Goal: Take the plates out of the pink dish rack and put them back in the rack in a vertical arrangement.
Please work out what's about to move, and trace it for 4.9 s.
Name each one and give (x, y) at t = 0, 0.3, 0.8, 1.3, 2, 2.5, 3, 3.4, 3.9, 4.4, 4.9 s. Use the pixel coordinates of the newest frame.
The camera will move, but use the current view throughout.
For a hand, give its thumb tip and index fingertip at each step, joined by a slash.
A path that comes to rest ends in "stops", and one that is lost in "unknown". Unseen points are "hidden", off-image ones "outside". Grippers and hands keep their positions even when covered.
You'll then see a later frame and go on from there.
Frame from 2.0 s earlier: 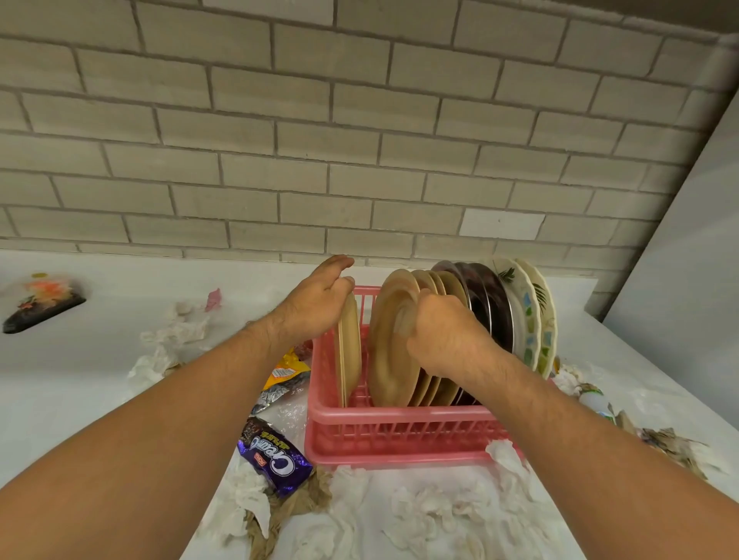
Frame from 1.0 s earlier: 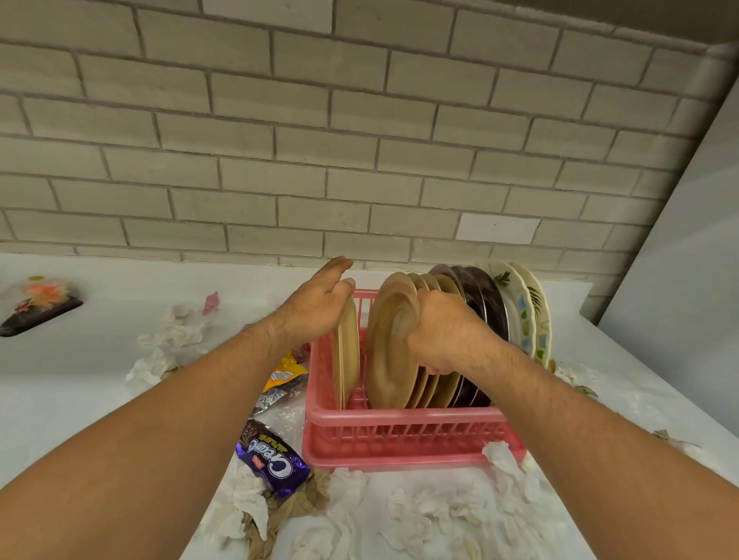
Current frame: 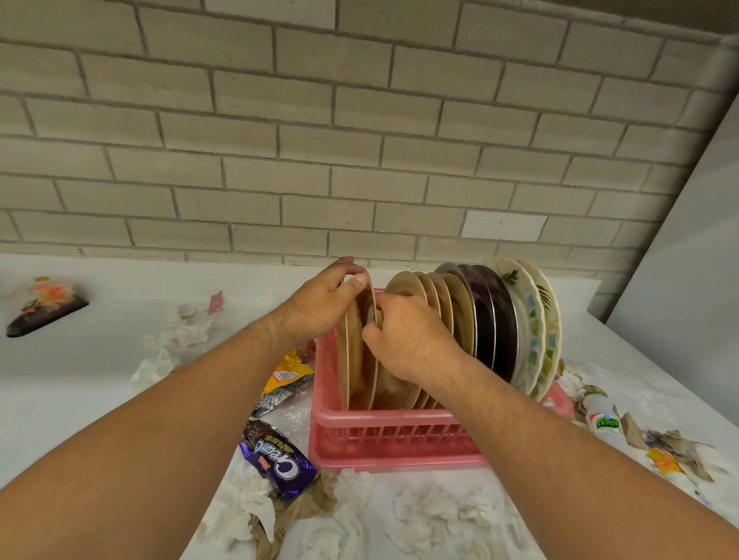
tan plate: (364, 343) (376, 320) (376, 342) (379, 343) (391, 338) stops
tan plate: (344, 352) (348, 349) (346, 350) (346, 351) (345, 335) (361, 330) (360, 352) (363, 350) (380, 344) stops
left hand: (363, 274)/(370, 269) (346, 283)/(354, 255) (342, 282)/(348, 254) (344, 280)/(348, 255) (355, 272)/(345, 253) (374, 252)/(362, 229) (381, 283)/(372, 261) (384, 283)/(375, 261) (398, 291)/(406, 295) (525, 382)/(519, 384) (628, 449)/(611, 427)
right hand: (368, 319)/(366, 324) (394, 288)/(396, 287) (391, 324)/(388, 304) (402, 334)/(399, 314) (342, 338)/(349, 322) (370, 315)/(372, 295) (376, 343)/(370, 332) (376, 329)/(381, 328) (426, 325)/(417, 319) (565, 408)/(555, 414) (656, 474)/(639, 473)

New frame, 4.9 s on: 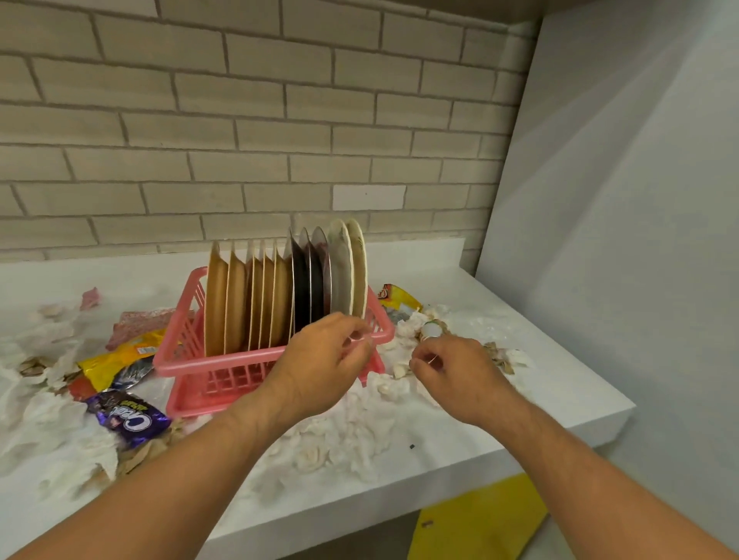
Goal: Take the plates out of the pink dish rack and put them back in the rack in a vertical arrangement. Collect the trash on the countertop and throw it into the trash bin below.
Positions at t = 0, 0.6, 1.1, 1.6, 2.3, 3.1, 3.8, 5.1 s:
yellow foil snack wrapper: (398, 300) (398, 300) (419, 298) (427, 280) (441, 265) (445, 257) (459, 267) (457, 244)
small crumpled white tissue: hidden (438, 315) (438, 315) (438, 315) (438, 315) (444, 286) hidden (468, 277)
crumpled white tissue: hidden (408, 330) (408, 330) (408, 330) (408, 330) (408, 330) (415, 329) (433, 273)
left hand: (372, 337)/(374, 328) (444, 265)/(431, 257) (421, 306)/(378, 280) (407, 276)/(405, 275) (436, 274)/(421, 266) (407, 277)/(419, 263) (427, 304)/(414, 300) (424, 268)/(429, 256)
right hand: (413, 358)/(408, 361) (473, 308)/(468, 309) (478, 306)/(475, 303) (468, 306)/(464, 301) (466, 309)/(450, 300) (441, 290)/(438, 287) (443, 324)/(446, 320) (451, 288)/(450, 284)

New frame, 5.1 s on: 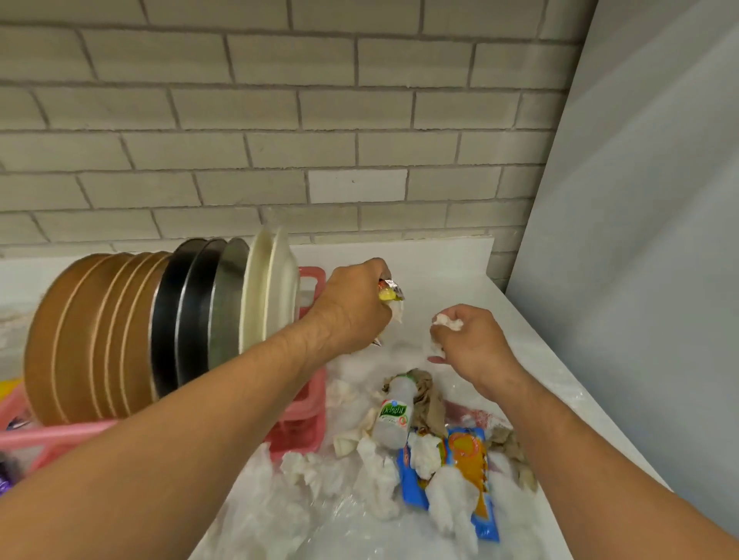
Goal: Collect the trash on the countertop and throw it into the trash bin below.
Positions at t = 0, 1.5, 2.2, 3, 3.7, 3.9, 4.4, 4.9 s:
yellow foil snack wrapper: (389, 293) hidden outside outside outside outside hidden hidden
small crumpled white tissue: (446, 324) outside outside outside outside outside hidden hidden
crumpled white tissue: (395, 312) hidden hidden outside outside outside hidden hidden
left hand: (382, 303)/(389, 286) outside outside outside outside outside outside (410, 427)/(407, 405)
right hand: (433, 329)/(429, 324) outside outside outside outside outside outside (469, 458)/(465, 466)

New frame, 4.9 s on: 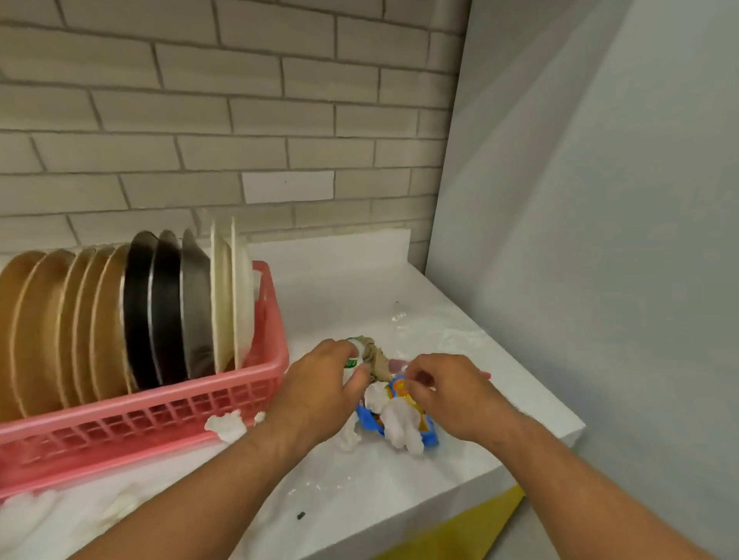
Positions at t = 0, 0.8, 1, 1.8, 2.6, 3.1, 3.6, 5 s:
small plastic bottle with green label: (352, 358) (353, 332) (344, 326) hidden (358, 304) hidden hidden outside
large crumpled brown paper: (374, 358) (374, 358) (374, 358) (379, 361) (378, 312) (367, 320) (361, 359) outside
red and clear plastic wrapper: (463, 385) (463, 385) (416, 353) (474, 312) (526, 405) (520, 393) (512, 393) hidden
small white tissue wad: (470, 394) (470, 394) (470, 394) (470, 394) (472, 388) (467, 358) (455, 355) outside
left hand: (365, 361)/(360, 350) (366, 331)/(349, 320) (348, 327)/(344, 313) (386, 370)/(372, 354) (376, 302)/(369, 296) (353, 304)/(361, 317) (347, 321)/(355, 318) (149, 536)/(147, 537)
right hand: (411, 377)/(408, 386) (409, 351)/(421, 317) (416, 335)/(416, 331) (459, 290)/(443, 291) (460, 401)/(469, 390) (471, 363)/(457, 356) (459, 360)/(444, 360) outside

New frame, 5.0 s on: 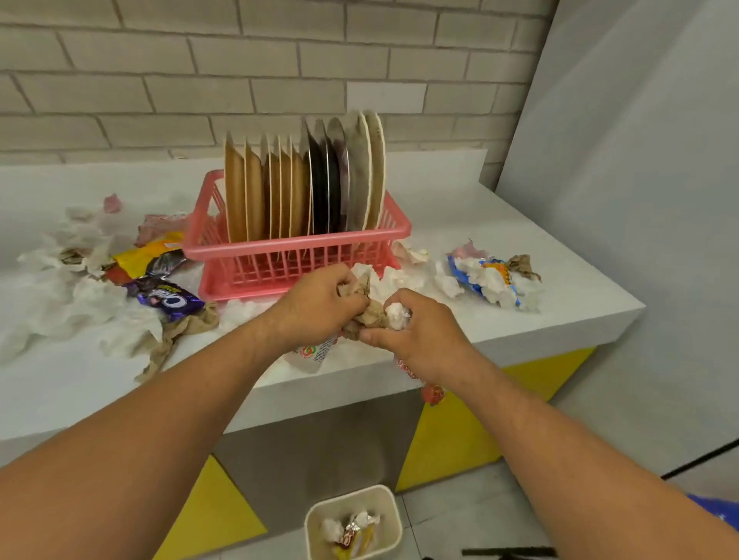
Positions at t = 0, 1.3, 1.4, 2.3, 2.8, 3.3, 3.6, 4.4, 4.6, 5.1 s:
small plastic bottle with green label: (309, 352) hidden hidden outside (349, 550) hidden hidden hidden hidden hidden
large crumpled brown paper: (364, 307) (362, 517) (366, 516) (338, 548) (326, 557) (326, 557) (326, 557) hidden hidden hidden
red and clear plastic wrapper: (423, 383) outside (384, 555) (357, 537) (347, 553) (347, 553) (347, 553) hidden hidden hidden
small white tissue wad: (397, 315) (401, 524) (399, 519) (379, 536) (363, 551) (363, 551) (363, 551) hidden hidden hidden
left hand: (363, 297)/(362, 297) (364, 515)/(362, 506) (366, 514)/(365, 506) (336, 522)/(336, 526) (343, 504)/(342, 501) (337, 427)/(337, 405) (355, 370)/(356, 343) (482, 251)/(473, 248) (483, 238)/(479, 236) (482, 241)/(462, 235)
right hand: (356, 331)/(380, 319) (399, 515)/(405, 527) (399, 508)/(403, 517) (360, 525)/(365, 529) (364, 504)/(367, 482) (378, 433)/(383, 408) (422, 379)/(429, 364) (528, 269)/(535, 272) (532, 255)/(531, 254) (532, 260)/(530, 260)

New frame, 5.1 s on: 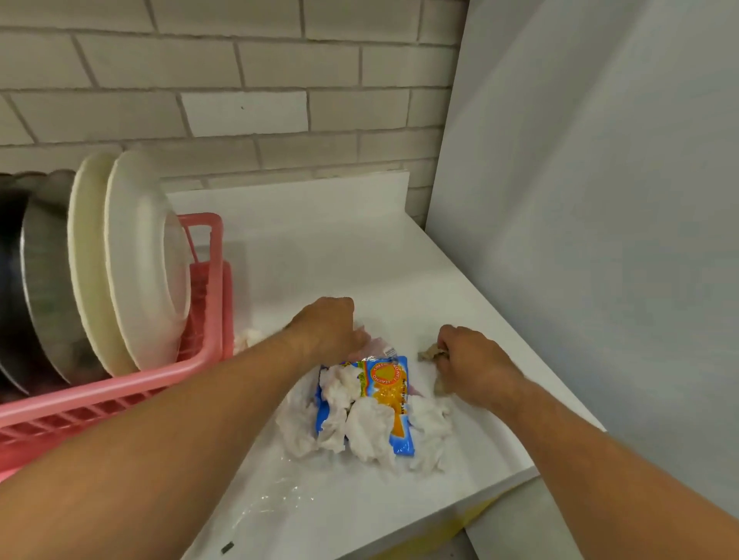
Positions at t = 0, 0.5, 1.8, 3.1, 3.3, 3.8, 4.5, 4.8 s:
small crumpled brown paper: (434, 354) (444, 342) hidden hidden hidden hidden hidden hidden
pink and clear plastic wrapper: (373, 346) (366, 313) (350, 237) (361, 279) (376, 292) (394, 338) (315, 320) (146, 434)
blue and orange snack wrapper: (381, 391) (381, 391) (387, 358) (430, 299) (455, 301) (469, 331) (421, 310) (274, 463)
small crumpled white tissue: (341, 387) (341, 387) (341, 387) (341, 387) (341, 387) (383, 361) hidden hidden
left hand: (371, 332)/(349, 317) (340, 308)/(350, 298) (328, 222)/(326, 212) (330, 282)/(347, 280) (349, 292)/(362, 294) (399, 355)/(392, 345) (311, 322)/(329, 329) (148, 454)/(135, 471)
right hand: (445, 355)/(443, 354) (456, 337)/(426, 341) (433, 341)/(416, 342) (450, 316)/(442, 277) (443, 300)/(467, 308) (488, 335)/(480, 327) (407, 324)/(411, 326) (238, 459)/(258, 502)

